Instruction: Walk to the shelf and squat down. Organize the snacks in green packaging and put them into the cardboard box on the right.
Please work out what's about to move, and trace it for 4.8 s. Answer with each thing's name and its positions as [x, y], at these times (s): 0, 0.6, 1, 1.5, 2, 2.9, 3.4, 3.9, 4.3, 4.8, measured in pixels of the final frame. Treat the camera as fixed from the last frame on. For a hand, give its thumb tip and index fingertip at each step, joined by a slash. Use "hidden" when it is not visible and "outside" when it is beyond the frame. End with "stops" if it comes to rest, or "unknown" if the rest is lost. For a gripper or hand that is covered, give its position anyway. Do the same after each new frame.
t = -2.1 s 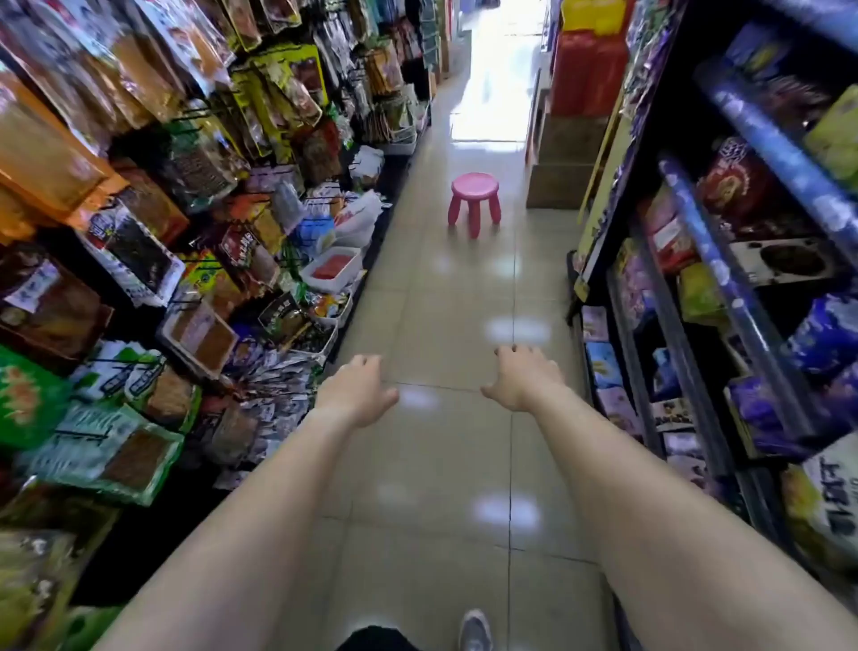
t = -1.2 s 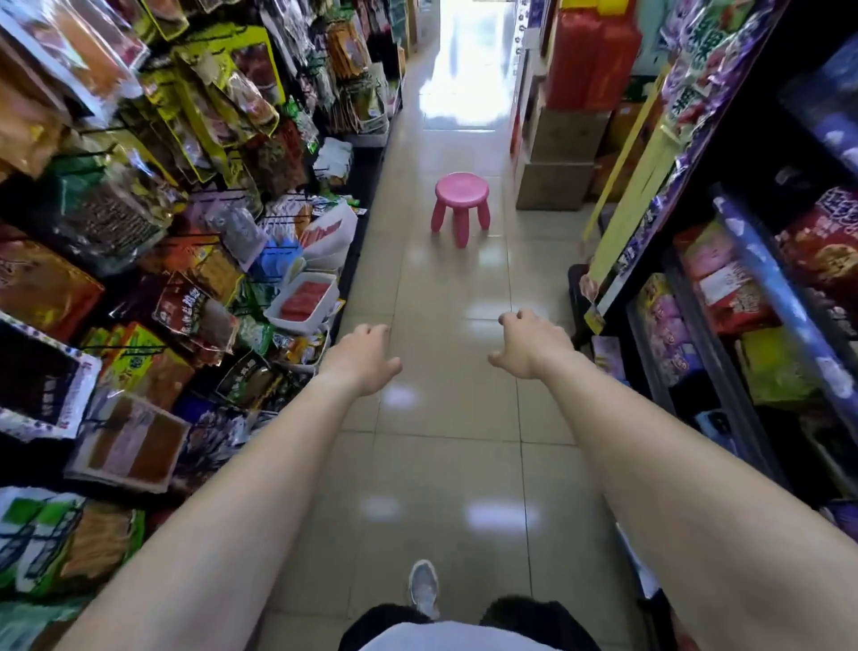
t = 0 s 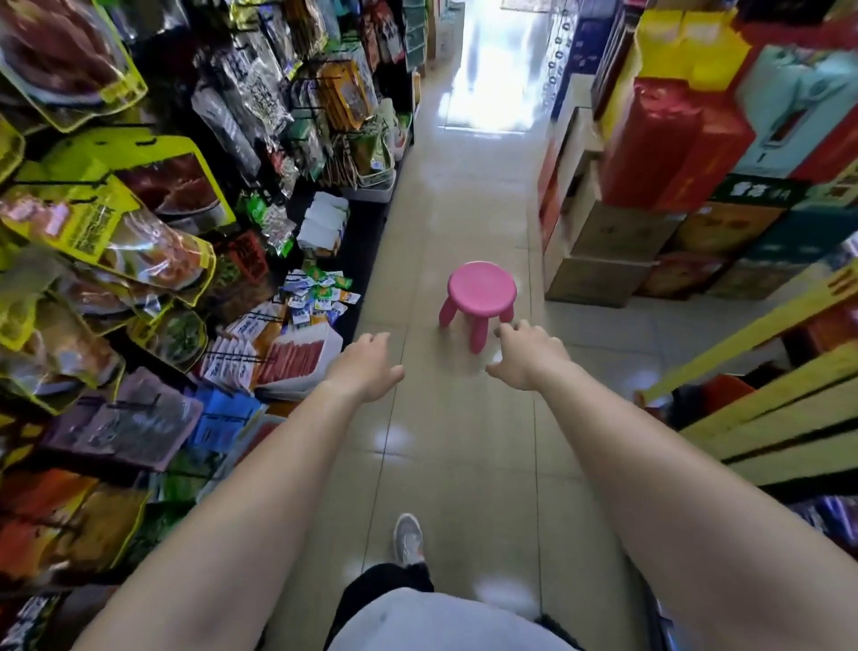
left hand: [400, 366]/[384, 335] [396, 209]/[383, 196] [400, 147]/[390, 143] [389, 91]/[382, 89] [400, 64]/[393, 64] [410, 30]/[401, 33] [383, 57]/[370, 65] [369, 99]/[355, 111] [346, 168]/[329, 177] [348, 253]/[331, 258]
right hand: [486, 367]/[501, 336] [465, 214]/[477, 201] [462, 141]/[472, 135] [430, 85]/[441, 82] [438, 63]/[446, 63] [432, 29]/[436, 31] [389, 34]/[388, 42] [371, 80]/[360, 85] [353, 154]/[343, 157] [354, 235]/[343, 235]

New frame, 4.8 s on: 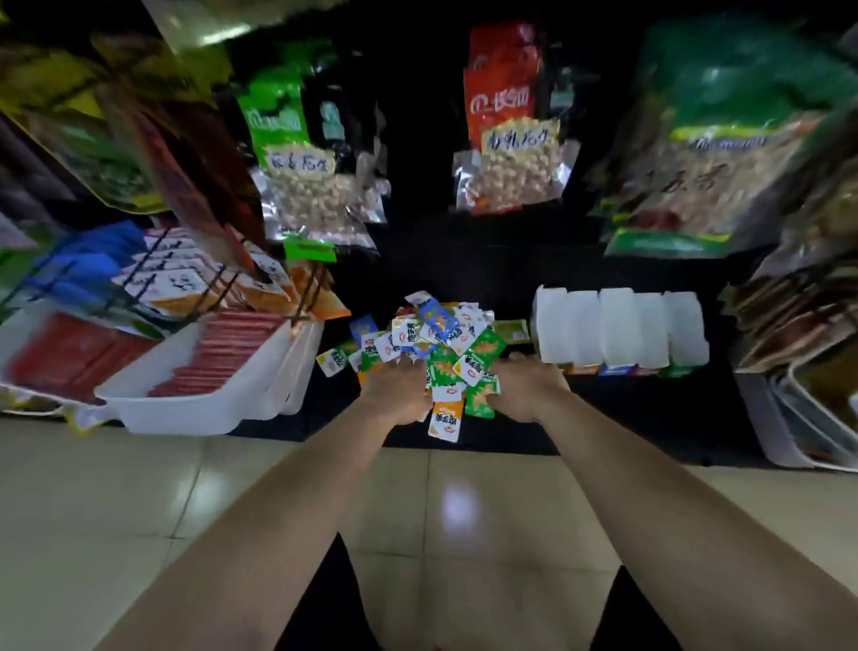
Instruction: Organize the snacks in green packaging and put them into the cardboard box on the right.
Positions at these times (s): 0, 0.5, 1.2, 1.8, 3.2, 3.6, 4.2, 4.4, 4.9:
stack of green snack packets: hidden hidden [446, 378] [446, 378] [462, 379] [439, 397] [433, 404] stops
green snack packet: [483, 392] [483, 392] [483, 392] [483, 392] [483, 392] [485, 401] [493, 408] [492, 409] [458, 398]
left hand: [432, 396]/[418, 360] [425, 439]/[408, 400] [435, 396]/[426, 368] [433, 387]/[430, 362] [460, 378]/[461, 371] [436, 396]/[435, 383] [431, 403]/[425, 387] [432, 403]/[427, 387] [439, 402]/[438, 392]
right hand: [487, 398]/[493, 372] [498, 439]/[510, 402] [484, 392]/[485, 362] [488, 400]/[485, 360] [458, 371]/[468, 371] [480, 412]/[496, 381] [487, 420]/[513, 385] [487, 423]/[511, 397] [466, 402]/[473, 404]

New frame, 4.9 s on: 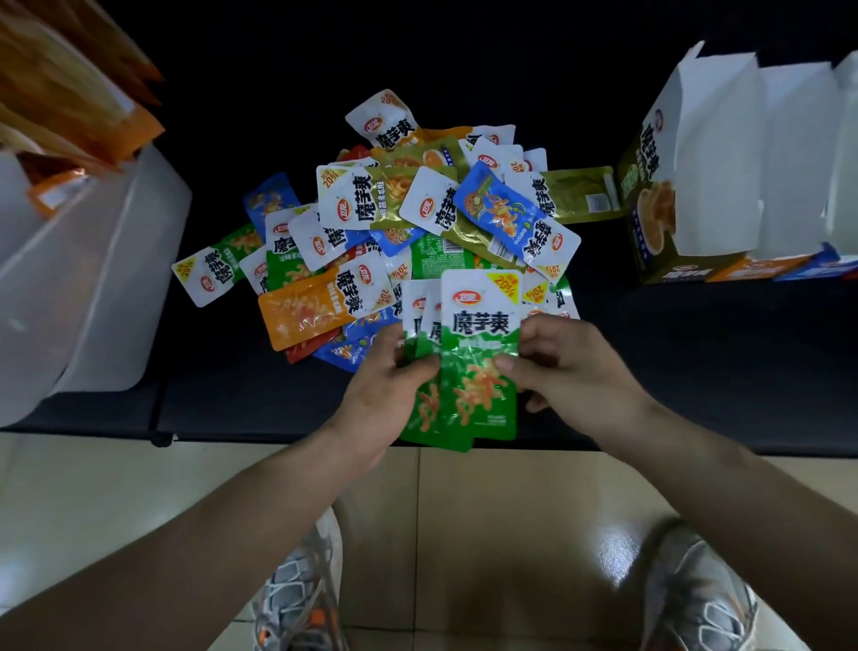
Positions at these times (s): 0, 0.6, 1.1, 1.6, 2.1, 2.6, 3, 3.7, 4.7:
stack of green snack packets: [429, 362] [363, 327] [381, 340] [386, 340] [392, 325] [480, 355] [610, 277] outside outside
green snack packet: [440, 258] [470, 312] [494, 321] [485, 318] [500, 370] [497, 347] hidden hidden hidden
left hand: [433, 357]/[431, 334] [375, 324]/[353, 303] [392, 337]/[369, 313] [399, 337]/[376, 311] [402, 336]/[396, 291] [492, 340]/[485, 307] [642, 275]/[632, 240] outside outside
right hand: [497, 358]/[514, 363] [479, 368]/[492, 349] [496, 339]/[511, 323] [513, 353]/[532, 288] [520, 358]/[505, 348] [513, 304]/[552, 281] [700, 237]/[702, 196] outside outside

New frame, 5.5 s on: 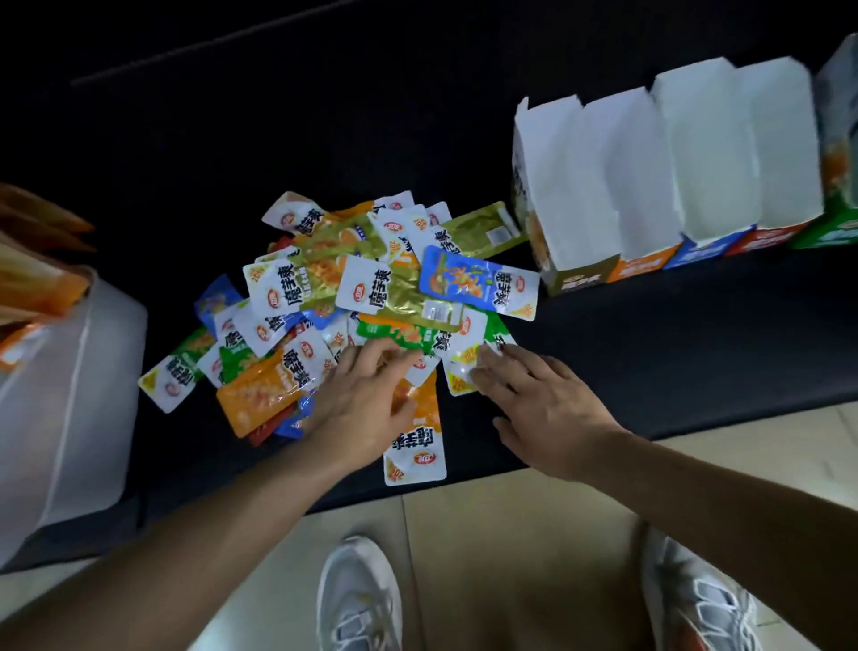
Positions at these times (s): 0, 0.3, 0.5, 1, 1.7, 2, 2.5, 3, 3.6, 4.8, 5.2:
stack of green snack packets: [422, 336] [422, 336] [422, 336] [467, 355] [457, 373] [400, 328] [431, 357] [398, 342] [376, 339] [435, 353] [425, 343]
green snack packet: hidden hidden hidden [499, 322] [533, 316] [531, 343] hidden hidden hidden hidden hidden
green snack packet: hidden hidden hidden hidden [547, 379] [547, 379] [519, 347] [527, 378] hidden hidden hidden
green snack packet: hidden hidden hidden hidden hidden [453, 373] [453, 373] [453, 373] [453, 373] [497, 387] [553, 391]
left hand: [415, 402]/[416, 350] [439, 425]/[444, 395] [430, 403]/[438, 359] [447, 375]/[444, 312] [446, 396]/[438, 336] [412, 320]/[398, 302] [450, 357]/[428, 331] [407, 336]/[390, 304] [383, 316]/[374, 307] [437, 342]/[422, 324] [433, 328]/[405, 307]
right hand: [496, 419]/[475, 371] [485, 409]/[497, 344] [509, 415]/[501, 364] [499, 400]/[531, 337] [565, 309]/[569, 304] [566, 309]/[562, 310] [520, 374]/[554, 332] [552, 379]/[539, 362] [468, 426]/[446, 371] [495, 405]/[531, 353] [587, 372]/[568, 367]

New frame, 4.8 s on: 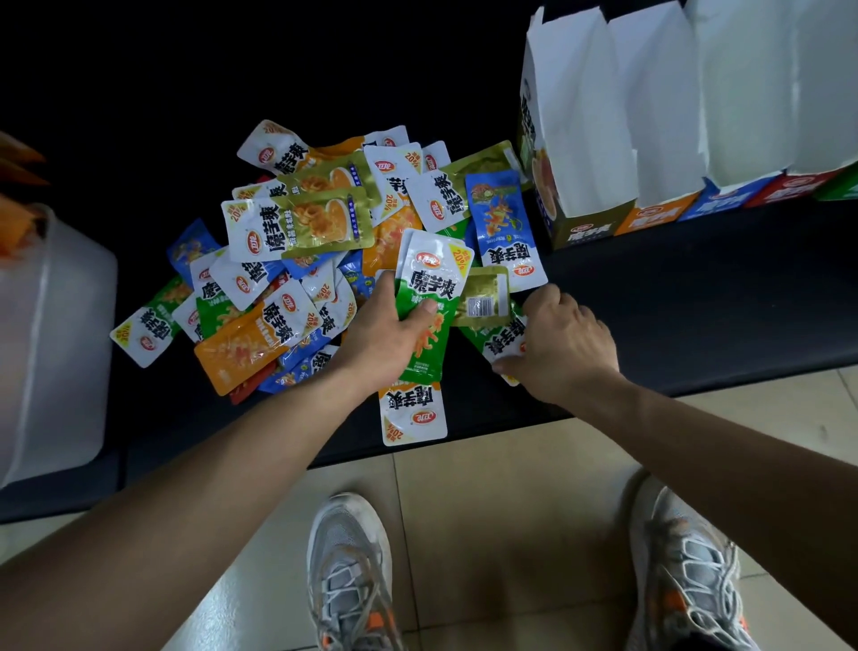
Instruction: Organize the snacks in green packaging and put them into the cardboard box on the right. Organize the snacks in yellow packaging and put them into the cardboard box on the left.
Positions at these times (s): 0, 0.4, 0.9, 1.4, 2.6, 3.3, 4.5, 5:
stack of green snack packets: [429, 306] [419, 295] [520, 341] [607, 281] outside outside hidden hidden
green snack packet: [499, 338] [563, 343] [594, 327] hidden hidden hidden hidden hidden
stack of yellow snack packets: [479, 297] [479, 297] [479, 297] [479, 297] hidden [464, 293] [385, 384] [243, 334]
left hand: [431, 294]/[416, 276] [428, 279]/[397, 257] [539, 304]/[517, 272] [601, 286]/[580, 235] outside [424, 338]/[427, 302] [403, 344]/[396, 332] [243, 308]/[246, 292]
right hand: [492, 364]/[531, 310] [592, 330]/[571, 323] [558, 298]/[576, 277] [625, 261]/[611, 257] outside [531, 348]/[513, 294] [420, 381]/[396, 378] [338, 274]/[300, 205]

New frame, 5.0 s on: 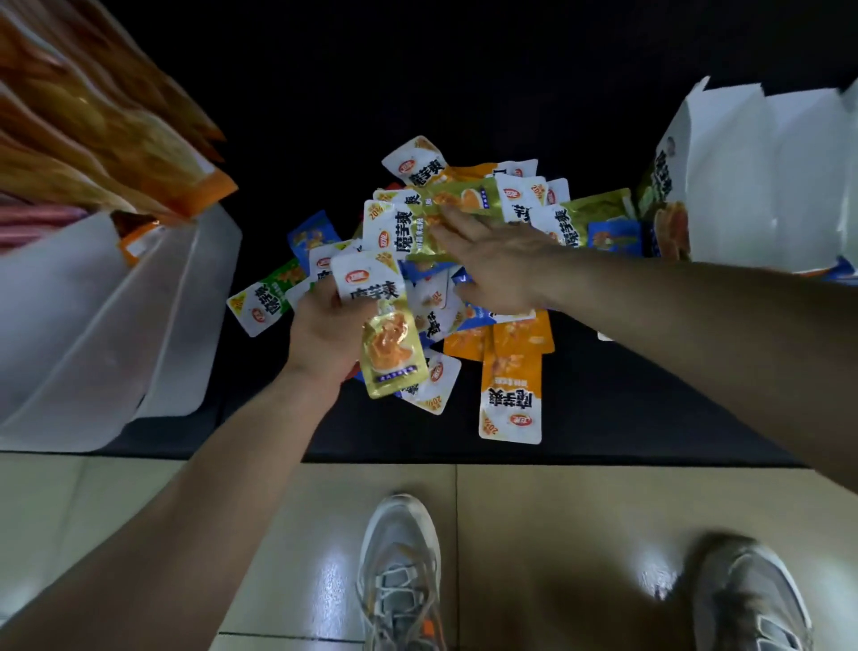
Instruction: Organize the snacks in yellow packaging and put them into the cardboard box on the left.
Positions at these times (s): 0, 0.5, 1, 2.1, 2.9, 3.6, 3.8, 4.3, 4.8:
stack of yellow snack packets: [381, 323] [393, 334] [434, 321] [440, 328] [471, 325] [466, 339] [468, 340] [424, 316] [443, 320]
yellow snack packet: [416, 230] [473, 315] [438, 319] hidden hidden hidden hidden hidden hidden
yellow snack packet: [472, 197] [472, 197] [472, 197] [518, 325] hidden hidden hidden hidden hidden
yellow snack packet: [585, 216] [585, 216] [585, 216] [585, 216] [582, 219] [540, 317] [533, 320] [516, 280] [523, 287]
left hand: [370, 299]/[375, 285] [384, 309]/[382, 298] [437, 311]/[427, 293] [447, 320]/[434, 292] [489, 300]/[450, 280] [472, 321]/[447, 306] [469, 324]/[448, 302] [423, 302]/[407, 285] [446, 308]/[430, 289]
right hand: [459, 284]/[436, 215] [474, 328]/[489, 295] [455, 313]/[466, 317] [533, 314]/[537, 319] [530, 269]/[543, 234] [561, 329]/[555, 274] [555, 328]/[545, 269] [541, 311]/[545, 285] [538, 339]/[556, 254]

